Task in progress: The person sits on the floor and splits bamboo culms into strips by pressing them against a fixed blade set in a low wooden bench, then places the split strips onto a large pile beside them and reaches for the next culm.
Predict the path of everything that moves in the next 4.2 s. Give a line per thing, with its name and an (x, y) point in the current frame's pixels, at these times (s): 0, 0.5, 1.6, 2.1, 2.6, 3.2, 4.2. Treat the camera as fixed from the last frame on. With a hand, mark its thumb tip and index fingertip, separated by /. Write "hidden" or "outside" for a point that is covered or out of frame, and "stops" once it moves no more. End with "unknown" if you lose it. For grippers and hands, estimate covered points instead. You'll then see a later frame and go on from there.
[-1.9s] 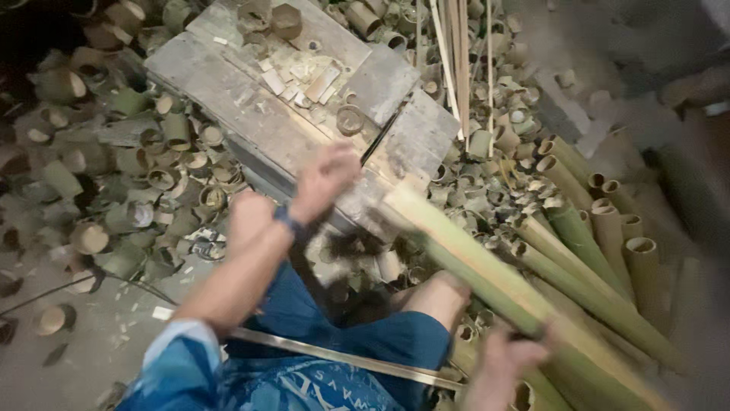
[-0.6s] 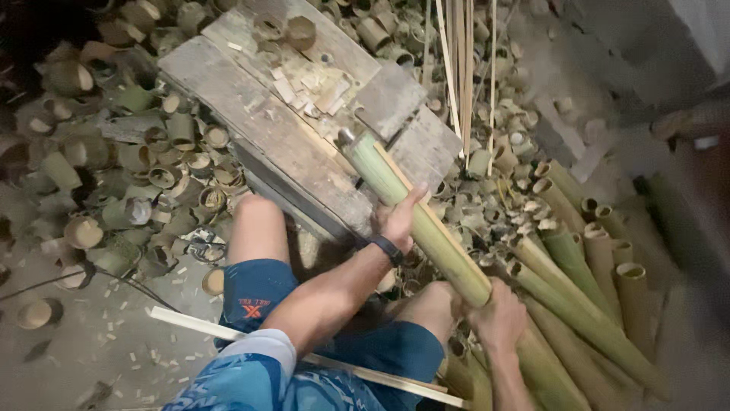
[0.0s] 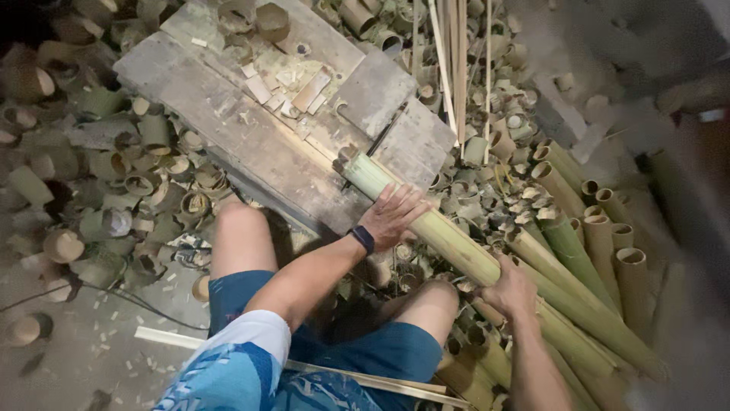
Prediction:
thick green bamboo culm: (479, 265) (482, 260) (499, 266) (328, 18) outside hidden hidden
slender green bamboo culm: hidden hidden hidden hidden hidden (578, 309) (583, 332)
tan bamboo measuring strip: (473, 243) (482, 239) (534, 251) (457, 203) (459, 247) (477, 380) outside
left hand: (412, 238)/(431, 202) (418, 218)/(433, 190) (407, 220)/(429, 187) (229, 220)/(199, 196) outside (301, 110)/(297, 106) (476, 291)/(477, 271)
right hand: (475, 292)/(493, 252) (479, 288)/(501, 263) (495, 291)/(522, 268) (506, 249)/(529, 257) (489, 300)/(501, 308) outside outside

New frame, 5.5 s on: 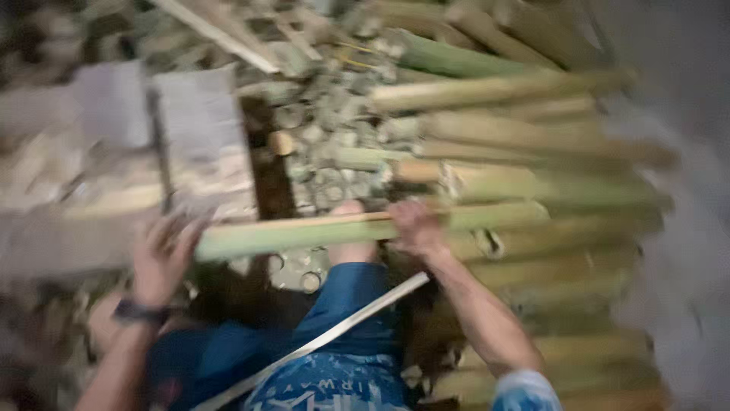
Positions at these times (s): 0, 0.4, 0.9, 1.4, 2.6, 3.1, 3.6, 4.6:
slender green bamboo culm: (365, 231) (369, 167) (365, 147) (373, 143) (393, 166) (349, 219) (313, 248) (524, 101)
tan bamboo measuring strip: (331, 219) (347, 156) (359, 130) hidden hidden (322, 208) (313, 229) hidden
left hand: (193, 227)/(186, 219) (286, 190)/(279, 155) (292, 166)/(274, 136) (294, 170)/(275, 139) (236, 175)/(201, 171) (212, 232)/(171, 225) (195, 243)/(173, 247) outside
right hand: (397, 234)/(395, 212) (393, 180)/(387, 158) (373, 161)/(375, 138) (384, 160)/(387, 130) (387, 183)/(405, 159) (383, 203)/(376, 195) (372, 230)/(360, 248) (443, 173)/(461, 149)

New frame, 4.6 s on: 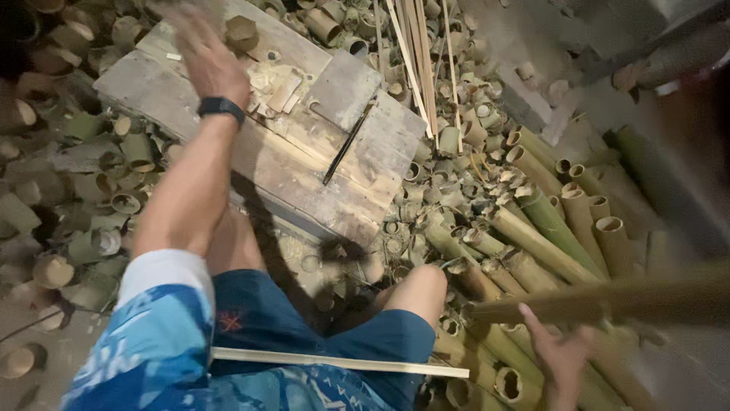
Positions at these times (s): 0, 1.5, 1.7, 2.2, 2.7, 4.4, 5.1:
slender green bamboo culm: (610, 300) (466, 241) (465, 241) (471, 243) (476, 238) hidden hidden
tan bamboo measuring strip: hidden (534, 267) (532, 267) hidden hidden hidden outside
left hand: (207, 24)/(196, 9) (399, 220)/(409, 190) (399, 219)/(407, 187) (406, 223)/(419, 181) (409, 223)/(419, 182) (187, 124)/(145, 90) (441, 317)/(458, 288)
right hand: (524, 306)/(545, 299) (468, 262)/(476, 236) (468, 258)/(475, 235) (466, 261)/(484, 244) (463, 256)/(487, 240) unknown

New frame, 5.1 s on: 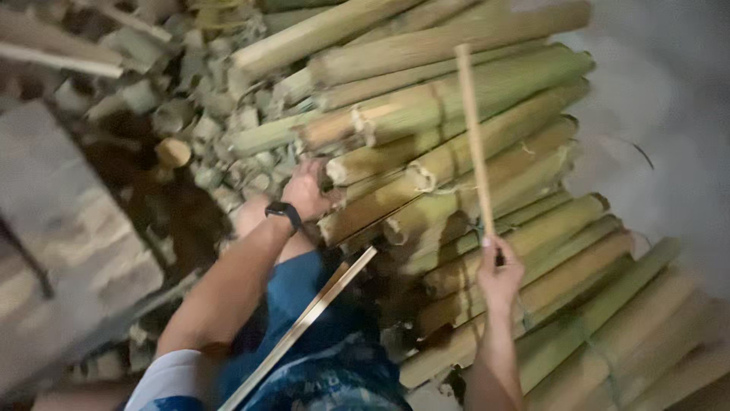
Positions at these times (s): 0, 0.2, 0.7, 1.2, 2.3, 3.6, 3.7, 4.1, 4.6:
thick yellow-green bamboo culm: (411, 151) (411, 153) (367, 173) (249, 247) (240, 259) (262, 229) (269, 204) (246, 153) (248, 132)
tan bamboo measuring strip: (481, 194) (463, 236) (434, 220) (273, 264) (258, 382) stops
pale bamboo measuring strip: (299, 329) (299, 329) (299, 329) (299, 329) (236, 366) (252, 207) (248, 185) (247, 126) (251, 104)
left hand: (342, 193)/(325, 157) (357, 189)/(337, 148) (247, 226)/(240, 216) (79, 373)/(77, 330) (70, 410)/(48, 379) (90, 319)/(66, 314) (120, 286)/(80, 284) (199, 208)/(149, 176) (191, 176)/(155, 151)
right hand: (488, 242)/(487, 238) (466, 252)/(466, 251) (436, 237)/(444, 230) (318, 252)/(310, 237) (283, 311)/(276, 306) (338, 203)/(309, 173) (339, 186)/(310, 158) (303, 146)/(273, 118) (296, 141)/(285, 99)

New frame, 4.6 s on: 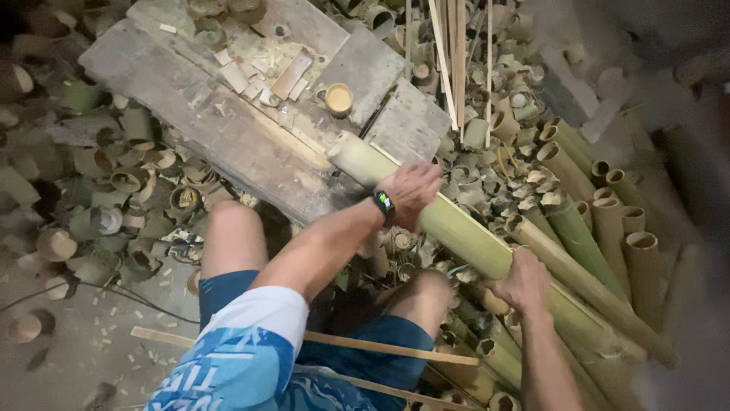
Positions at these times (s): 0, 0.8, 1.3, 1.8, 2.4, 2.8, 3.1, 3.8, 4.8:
thick yellow-green bamboo culm: (473, 245) (480, 243) (480, 240) (480, 242) (448, 287) (373, 281) (380, 277) (354, 277) (425, 249)
pale bamboo measuring strip: (473, 221) (477, 217) (479, 216) (480, 217) (436, 252) (366, 241) (365, 240) (344, 263) (421, 252)
left hand: (419, 214)/(431, 186) (417, 221)/(433, 189) (417, 219)/(432, 186) (409, 212)/(435, 174) (313, 228)/(330, 182) (169, 192)/(209, 177) (219, 216)/(209, 171) (205, 212)/(185, 207) (418, 224)/(416, 213)
right hand: (481, 282)/(507, 260) (488, 275)/(508, 256) (485, 271)/(511, 252) (484, 269)/(502, 255) (457, 312)/(477, 281) (412, 313)/(424, 279) (402, 296)/(425, 272) (367, 314)/(363, 300) (449, 303)/(459, 257)

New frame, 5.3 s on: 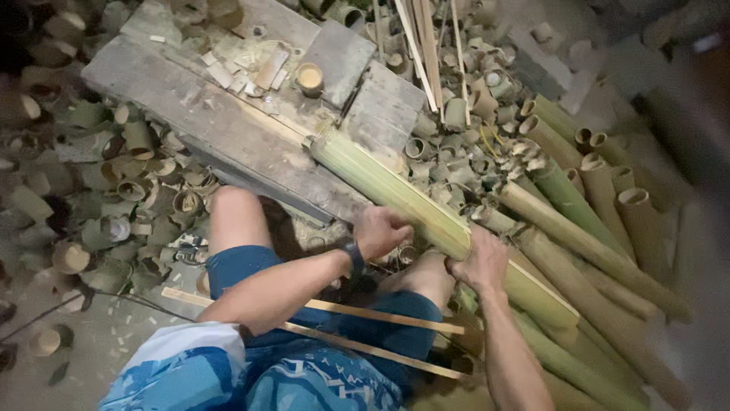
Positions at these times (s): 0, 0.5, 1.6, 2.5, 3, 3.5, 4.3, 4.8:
thick yellow-green bamboo culm: (443, 228) (439, 216) (439, 189) (449, 200) (452, 198) (466, 207) (510, 364) hidden
pale bamboo measuring strip: (456, 219) (447, 203) (443, 173) (455, 186) (459, 182) (470, 190) (568, 269) (629, 320)
left hand: (417, 226)/(411, 223) (319, 86)/(321, 44) (328, 103)/(323, 106) (409, 192)/(423, 165) (408, 196)/(424, 164) (406, 193)/(421, 155) (281, 125)/(285, 84) (280, 189)/(284, 153)
right hand: (449, 260)/(463, 232) (443, 246)/(459, 222) (462, 225)/(478, 197) (471, 240)/(488, 209) (472, 235)/(487, 206) (473, 236)/(484, 207) (512, 351)/(500, 350) (685, 296)/(658, 297)

